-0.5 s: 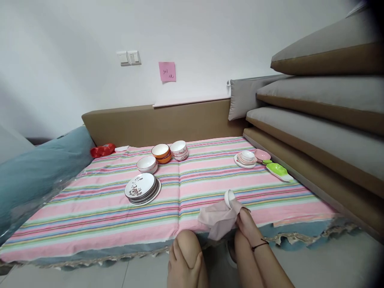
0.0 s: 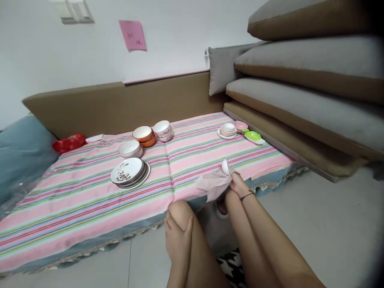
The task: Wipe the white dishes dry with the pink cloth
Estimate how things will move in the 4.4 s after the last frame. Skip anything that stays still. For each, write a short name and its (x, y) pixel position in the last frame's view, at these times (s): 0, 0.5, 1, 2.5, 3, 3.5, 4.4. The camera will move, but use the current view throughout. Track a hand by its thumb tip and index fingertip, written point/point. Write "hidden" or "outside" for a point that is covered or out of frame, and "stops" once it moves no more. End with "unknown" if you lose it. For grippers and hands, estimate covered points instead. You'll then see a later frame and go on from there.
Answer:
pink cloth: (214, 183) (220, 183) (238, 187) (230, 186) (218, 185) (212, 179) (203, 169)
small white dish: (225, 167) (232, 165) (247, 171) (237, 168) (218, 168) (192, 147) (190, 153)
left hand: (189, 216)/(170, 211) (190, 219)/(180, 205) (216, 267)/(219, 249) unknown
right hand: (223, 168)/(223, 170) (230, 165)/(231, 168) (246, 171)/(244, 173) (236, 169)/(236, 171) (221, 161)/(218, 164) unknown

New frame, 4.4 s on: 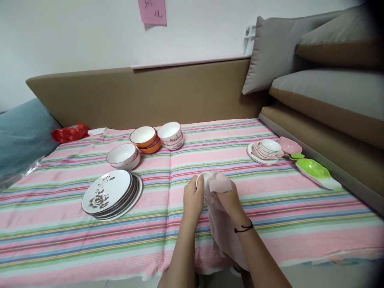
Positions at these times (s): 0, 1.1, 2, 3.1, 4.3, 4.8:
pink cloth: (222, 220) (221, 212) (222, 214) (215, 204) (216, 203) (212, 203)
small white dish: (203, 182) (206, 180) (210, 182) (207, 178) (205, 174) (198, 174)
left hand: (201, 176)/(202, 188) (203, 171)/(201, 186) (217, 177)/(215, 187) (207, 174)/(208, 182) (204, 170)/(203, 174) (205, 173)/(199, 170)
right hand: (214, 184)/(213, 185) (219, 179)/(219, 174) (218, 174)/(214, 174) (228, 168)/(226, 169) (220, 169)/(215, 166) (216, 169)/(212, 164)

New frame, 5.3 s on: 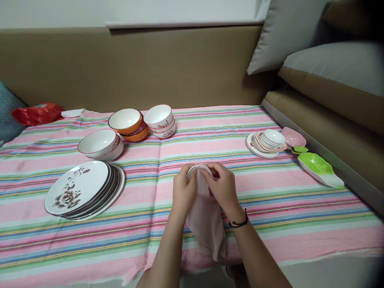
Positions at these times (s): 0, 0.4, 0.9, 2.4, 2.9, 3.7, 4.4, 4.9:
pink cloth: (205, 211) (206, 212) (208, 208) (203, 188) (203, 185) (203, 186) (202, 191) (196, 187)
small white dish: (196, 171) (201, 172) (215, 161) (203, 172) (202, 173) (203, 172) (202, 176) (195, 175)
left hand: (196, 170)/(201, 168) (196, 166)/(200, 171) (203, 171)/(200, 168) (198, 168)/(194, 180) (199, 166)/(193, 180) (197, 169)/(199, 168) (195, 175)/(199, 172) (189, 166)/(191, 164)
right hand: (203, 170)/(204, 171) (203, 172)/(205, 182) (222, 163)/(223, 161) (208, 169)/(210, 180) (207, 169)/(205, 173) (208, 168)/(205, 166) (206, 173)/(200, 171) (201, 172)/(201, 183)

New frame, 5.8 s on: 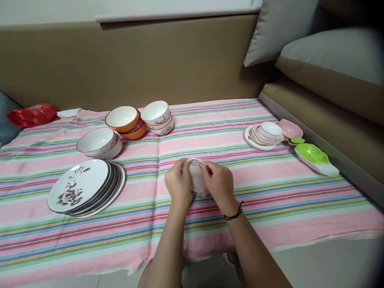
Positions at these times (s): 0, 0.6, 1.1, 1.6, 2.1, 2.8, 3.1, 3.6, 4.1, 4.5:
pink cloth: (197, 180) (201, 181) (200, 184) (200, 181) (196, 180) (204, 176) (202, 178) (202, 180) (207, 177) (206, 167)
small white dish: (196, 169) (200, 169) (199, 171) (199, 170) (193, 169) (201, 167) (200, 165) (200, 165) (207, 168) (206, 171)
left hand: (188, 162)/(190, 160) (193, 163)/(196, 162) (192, 169)/(198, 165) (192, 166)/(198, 163) (183, 164)/(190, 159) (194, 165)/(198, 171) (192, 166)/(195, 161) (196, 165)/(192, 160) (205, 171)/(206, 167) (198, 174)/(206, 167)
right hand: (203, 164)/(203, 170) (205, 163)/(203, 164) (204, 167)/(200, 172) (204, 165)/(199, 167) (199, 166)/(202, 179) (208, 159)/(209, 169) (206, 163)/(202, 158) (205, 164)/(204, 159) (212, 168)/(210, 157) (211, 169)/(208, 168)

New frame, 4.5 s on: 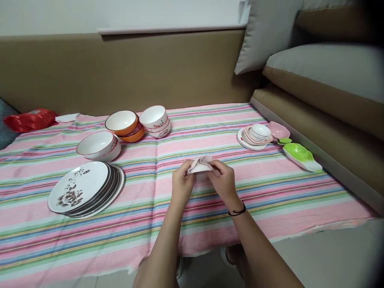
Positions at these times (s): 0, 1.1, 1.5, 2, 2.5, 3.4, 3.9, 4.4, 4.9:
pink cloth: (201, 166) (204, 182) (203, 181) (203, 171) (208, 174) (208, 178) (204, 176) (202, 179) (192, 168)
small white dish: (201, 169) (202, 168) (201, 169) (208, 164) (206, 165) (206, 165) (198, 164) (199, 165) (223, 154)
left hand: (194, 172)/(201, 165) (196, 169)/(196, 171) (194, 164)/(199, 178) (207, 167)/(206, 167) (201, 167)/(202, 178) (196, 167)/(200, 171) (189, 165)/(193, 160) (188, 166)/(195, 160) (168, 161)/(171, 153)
right hand: (206, 168)/(204, 166) (207, 166)/(210, 176) (206, 168)/(206, 173) (216, 160)/(213, 166) (212, 163)/(209, 169) (215, 164)/(211, 165) (208, 168)/(205, 163) (208, 168)/(205, 163) (229, 155)/(229, 164)

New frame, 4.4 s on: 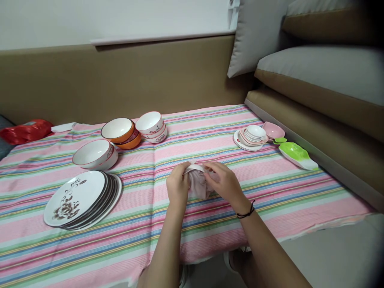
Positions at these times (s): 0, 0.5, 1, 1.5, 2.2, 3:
pink cloth: (199, 184) (189, 174) (173, 170) (173, 170) (181, 174) (182, 174)
small white dish: (196, 170) (219, 157) (205, 169) (207, 171) (224, 165) (222, 176)
left hand: (185, 171)/(192, 165) (165, 168)/(167, 159) (218, 180)/(201, 154) (210, 176)/(205, 157) (167, 170)/(169, 166) (166, 168)/(168, 172)
right hand: (205, 173)/(201, 167) (225, 158)/(226, 168) (212, 164)/(214, 175) (202, 171)/(201, 169) (225, 165)/(224, 161) (226, 173)/(226, 168)

